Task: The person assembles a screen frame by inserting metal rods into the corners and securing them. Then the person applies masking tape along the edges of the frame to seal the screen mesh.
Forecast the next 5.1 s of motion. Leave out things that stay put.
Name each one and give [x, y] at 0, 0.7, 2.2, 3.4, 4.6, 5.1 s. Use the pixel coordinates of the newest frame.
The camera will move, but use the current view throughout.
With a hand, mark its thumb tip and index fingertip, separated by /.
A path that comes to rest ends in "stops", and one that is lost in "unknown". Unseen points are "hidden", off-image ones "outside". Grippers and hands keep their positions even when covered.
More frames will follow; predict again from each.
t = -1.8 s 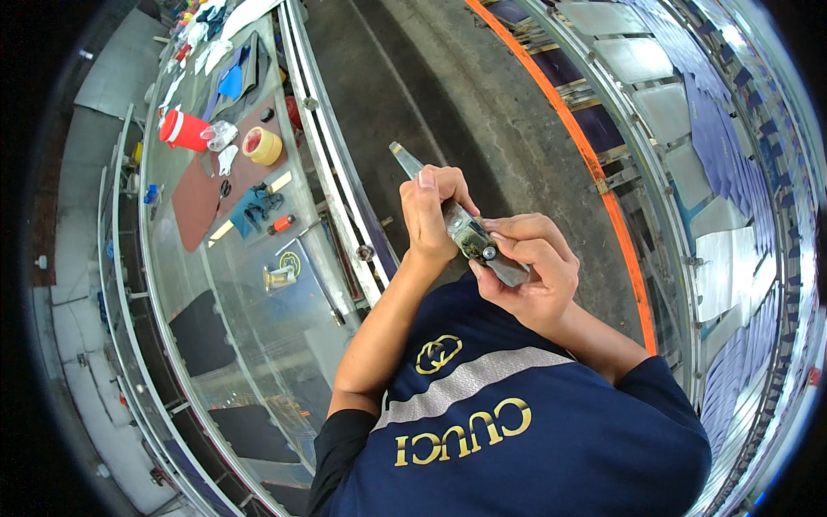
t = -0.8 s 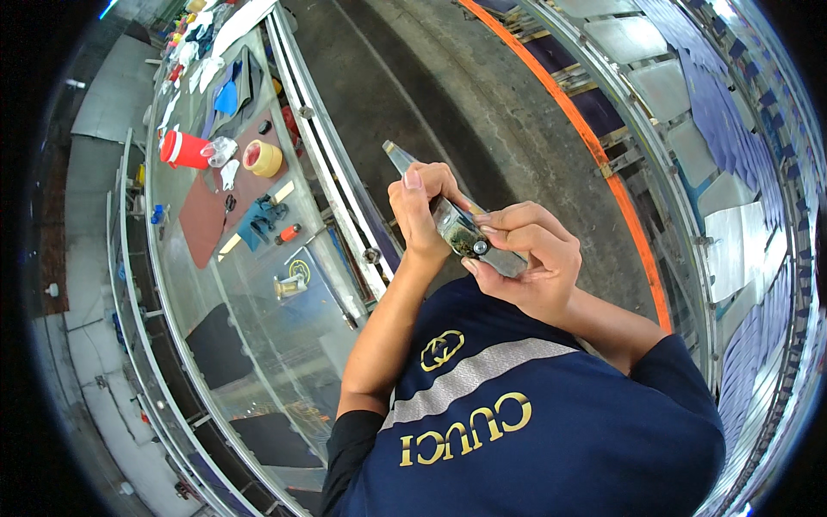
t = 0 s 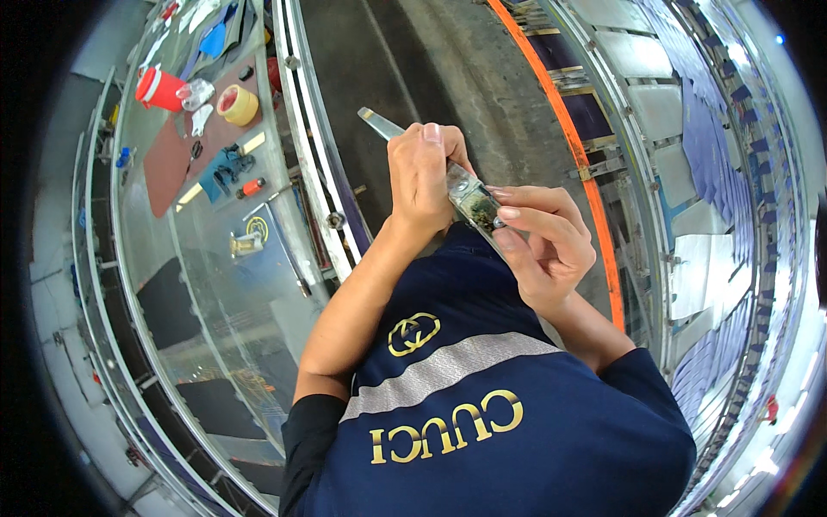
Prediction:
purple mesh screen frame: [459, 191] [435, 221] [124, 399] [327, 384] stops
left hand: [433, 125]/[457, 173] [470, 126]/[478, 161] unknown
right hand: [492, 230]/[503, 212] [542, 221]/[547, 198] [108, 205]/[104, 203] [279, 348]/[273, 323] [291, 175]/[282, 167] [236, 111]/[231, 100]

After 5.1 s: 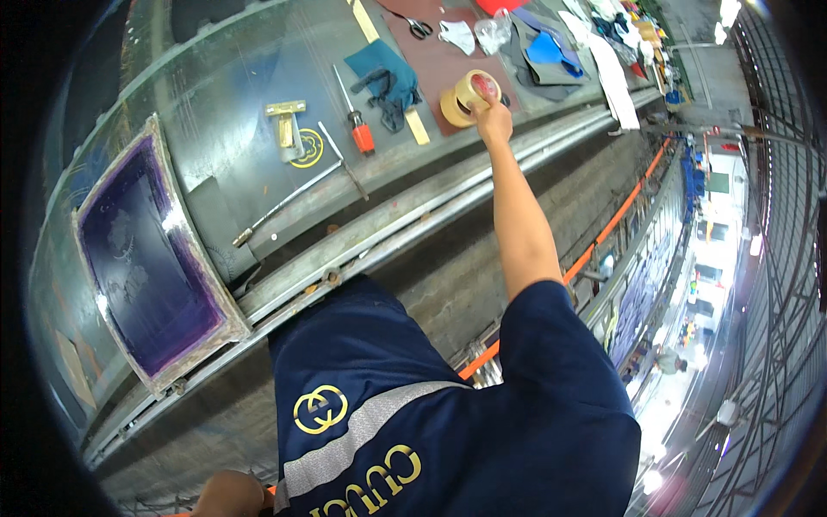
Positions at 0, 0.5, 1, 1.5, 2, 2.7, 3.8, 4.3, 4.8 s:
yellow tape roll: [456, 107] [462, 102] [357, 175] [194, 352] [191, 405] [252, 435] [198, 421] [206, 414] [179, 383]
yellow tape roll: [479, 92] [445, 73] stops
right hand: [469, 103]/[483, 93] [453, 95]/[471, 82] [389, 143]/[370, 154] [218, 374]/[196, 343] [215, 436]/[192, 410] [249, 429]/[233, 413] [202, 414]/[187, 393] [208, 407]/[193, 384] [193, 375]/[192, 362]

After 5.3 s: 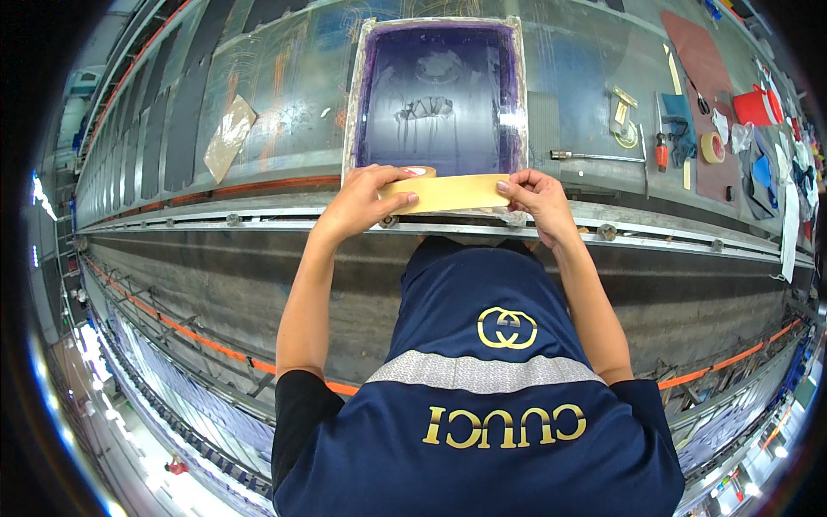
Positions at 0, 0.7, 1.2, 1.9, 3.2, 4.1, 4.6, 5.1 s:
yellow tape roll: [407, 189] [365, 149] stops
strip of yellow tape: [463, 193] [552, 139] [487, 181] [466, 183] [461, 190] [454, 202] [467, 192] [467, 189]
left hand: [415, 197]/[408, 180] [352, 134]/[358, 139] [406, 175]/[388, 154] [464, 202]/[454, 166] [456, 229]/[460, 197] [447, 221]/[429, 188] [422, 229]/[400, 250] [402, 237]/[382, 254]
right hand: [501, 185]/[506, 185] [581, 154]/[581, 157] [491, 205]/[494, 201] [474, 181]/[479, 156] [483, 174]/[500, 137] [472, 194]/[464, 194] [482, 187]/[474, 188] [480, 185]/[472, 187]

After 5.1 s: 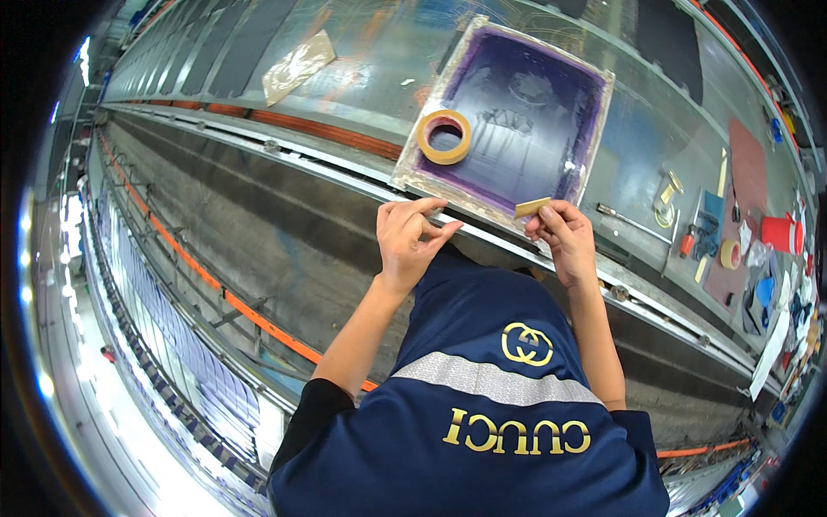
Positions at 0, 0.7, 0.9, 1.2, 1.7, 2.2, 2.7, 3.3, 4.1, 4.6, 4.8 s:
strip of yellow tape: [532, 207] hidden hidden hidden hidden [435, 278] [433, 277] [430, 280] [448, 260] [456, 247] [460, 242]
left hand: [457, 227]/[435, 236] [442, 252]/[405, 238] [425, 249]/[384, 225] [417, 242]/[365, 221] [412, 271]/[375, 227] [415, 286]/[386, 230] [411, 291]/[380, 239] [413, 289]/[378, 244] [412, 285]/[378, 237] [394, 269]/[389, 216] [374, 248]/[365, 233]
right hand: [546, 208]/[537, 207] [477, 243]/[469, 238] [423, 265]/[414, 247] [422, 259]/[410, 255] [416, 290]/[411, 278] [417, 303]/[418, 287] [411, 310]/[413, 292] [411, 310]/[413, 292] [418, 289]/[417, 277] [405, 301]/[408, 293] [411, 302]/[422, 292]

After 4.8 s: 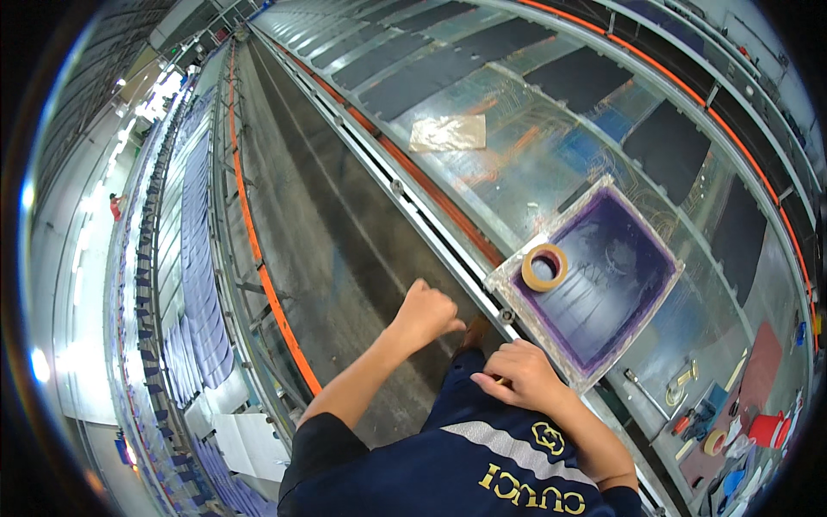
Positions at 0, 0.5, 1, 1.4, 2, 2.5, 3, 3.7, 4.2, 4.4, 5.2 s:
strip of yellow tape: [539, 355] [547, 350] [578, 348] [586, 347] [577, 390] [598, 375] [594, 369] [595, 372] [589, 367] [580, 366] [596, 372]
left hand: [453, 326]/[453, 310] [535, 351]/[542, 343] [564, 354]/[557, 348] [576, 345]/[566, 335] [581, 376]/[585, 351] [582, 380]/[592, 369] [581, 370]/[584, 362] [589, 363]/[594, 357] [593, 353]/[592, 352] [588, 351]/[582, 352] [584, 382]/[595, 373]
right hand: [480, 381]/[492, 378] [555, 350]/[557, 344] [577, 364]/[594, 348] [587, 359]/[613, 341] [588, 392]/[586, 386] [598, 387]/[603, 379] [592, 382]/[600, 376] [594, 381]/[602, 372] [588, 379]/[595, 370] [583, 397]/[603, 377] [593, 387]/[601, 380]

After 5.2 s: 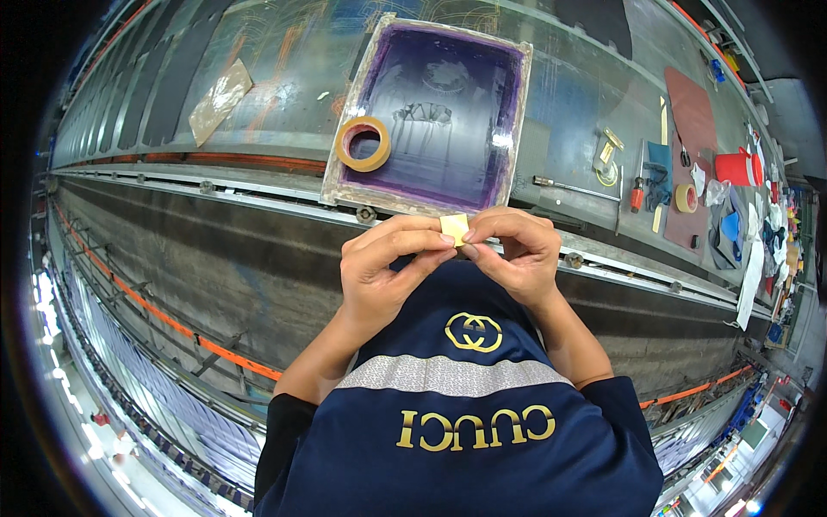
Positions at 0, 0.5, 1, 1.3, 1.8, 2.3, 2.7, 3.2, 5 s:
yellow tape roll: [363, 143] [363, 143] [363, 143] [363, 143] [363, 143] [363, 149] [366, 156] [438, 263] [471, 268]
strip of yellow tape: [455, 230] [461, 218] [459, 206] [456, 203] [437, 228] [221, 508] hidden hidden hidden
left hand: [447, 253]/[448, 236] [445, 242]/[438, 234] [446, 219]/[420, 192] [453, 216]/[437, 166] [432, 225]/[426, 222] [201, 480]/[197, 483] outside [441, 311]/[423, 280] [467, 318]/[453, 281]
right hand: [469, 247]/[470, 236] [465, 243]/[470, 228] [467, 225]/[497, 198] [463, 212]/[458, 194] [445, 221]/[444, 216] [386, 180]/[383, 135] [394, 185]/[398, 158] [475, 282]/[463, 235] [500, 273]/[483, 244]

